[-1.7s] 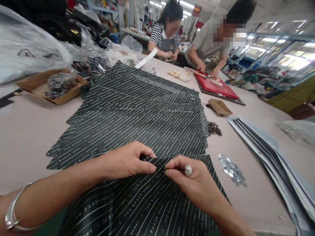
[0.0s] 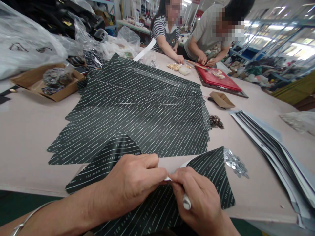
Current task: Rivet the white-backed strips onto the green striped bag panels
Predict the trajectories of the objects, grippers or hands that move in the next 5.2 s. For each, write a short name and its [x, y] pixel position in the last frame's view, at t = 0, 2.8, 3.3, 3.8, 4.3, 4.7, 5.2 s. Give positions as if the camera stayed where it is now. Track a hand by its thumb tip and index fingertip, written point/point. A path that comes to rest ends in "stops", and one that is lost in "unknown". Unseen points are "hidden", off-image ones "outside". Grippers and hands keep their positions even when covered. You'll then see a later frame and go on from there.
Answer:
white-handled rivet tool: [187, 203] [260, 188] [254, 181] [257, 184] [171, 158] [165, 159] [163, 158]
green striped panel with white strip: [150, 193] hidden hidden hidden [140, 175] stops
right hand: [175, 183]/[169, 184] [240, 177]/[236, 173] [240, 178]/[234, 172] [234, 175]/[231, 172] [154, 154]/[154, 154] [152, 154]/[151, 154] [152, 151]/[151, 154]

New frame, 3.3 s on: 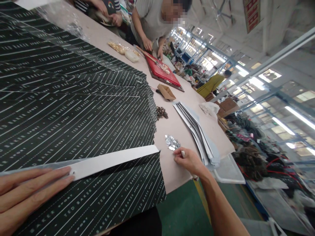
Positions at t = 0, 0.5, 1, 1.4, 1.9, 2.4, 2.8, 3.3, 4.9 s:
white-handled rivet tool: [186, 158] [186, 161] [101, 173] [94, 176] [90, 176] [92, 177] [86, 182] [98, 158] [17, 172]
green striped panel with white strip: hidden hidden [19, 225] [7, 229] [8, 229] [10, 230] [10, 230] [18, 228] [23, 225]
small silver washer: hidden hidden [71, 173] [67, 177] [67, 176] [66, 177] [64, 178] [68, 176] hidden
right hand: [178, 159]/[174, 155] [173, 159]/[172, 157] [69, 177]/[71, 175] [71, 175]/[70, 175] [70, 171]/[70, 176] [71, 173]/[70, 178] [94, 161]/[94, 159] [118, 122]/[114, 132] outside

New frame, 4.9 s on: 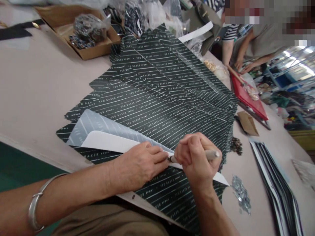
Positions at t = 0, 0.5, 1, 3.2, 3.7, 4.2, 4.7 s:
white-handled rivet tool: [196, 157] [178, 147] [218, 162] [242, 153] [244, 156] [253, 158] [293, 221]
green striped panel with white strip: [155, 118] [155, 118] [155, 118] [155, 118] [154, 127] [154, 129] [157, 134]
right hand: [191, 138]/[179, 147] [161, 131]/[155, 143] [212, 139]/[201, 152] [236, 154]/[232, 153] [235, 157]/[240, 161] [241, 155]/[243, 162] [259, 195]/[247, 183]

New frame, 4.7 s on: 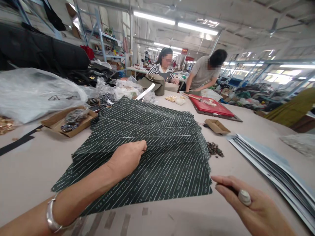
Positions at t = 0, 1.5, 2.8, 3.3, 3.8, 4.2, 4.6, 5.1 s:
white-handled rivet tool: [245, 198] [177, 207] [182, 203] outside outside [215, 206] [165, 193] [165, 193]
green striped panel with white strip: [140, 172] [141, 234] [147, 197] [142, 206] [137, 215] [137, 212] [139, 214] [138, 216]
small dark rivet: hidden [157, 199] hidden hidden hidden [147, 188] hidden hidden
small silver washer: hidden hidden hidden hidden hidden [193, 190] [147, 188] [147, 188]
left hand: [140, 150]/[143, 152] [154, 205]/[152, 204] unknown
right hand: [216, 188]/[212, 182] [163, 199]/[159, 199] [180, 197]/[175, 188] [259, 221]/[254, 221] [254, 222]/[258, 230] [194, 191]/[199, 197] [150, 189]/[150, 192] [150, 182]/[151, 186]

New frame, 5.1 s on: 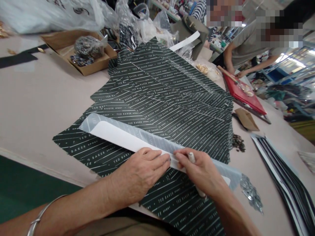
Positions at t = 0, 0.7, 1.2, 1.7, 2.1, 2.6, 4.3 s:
white-handled rivet tool: [196, 172] [193, 160] [202, 160] [199, 159] [183, 147] [162, 141] [207, 157]
green striped panel with white strip: [150, 174] [152, 172] [153, 172] [149, 169] [154, 172] [154, 175] [155, 156]
left hand: [161, 173]/[171, 164] [163, 172]/[172, 165] [164, 171]/[171, 164] [164, 171]/[170, 165] [162, 172]/[169, 165] [156, 168]/[166, 166] [148, 146]/[163, 139]
right hand: [179, 155]/[176, 159] [220, 143]/[213, 147] [222, 145]/[214, 148] [214, 148]/[200, 150] [174, 126]/[162, 134] [147, 131]/[143, 141] [172, 164]/[177, 150]

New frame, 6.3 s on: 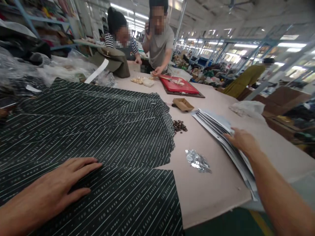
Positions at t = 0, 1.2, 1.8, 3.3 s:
white-handled rivet tool: [232, 133] hidden [138, 198] outside
green striped panel with white strip: [94, 203] [86, 231] outside outside
left hand: [84, 179]/[98, 167] [96, 184]/[96, 184] [97, 211]/[105, 206] outside

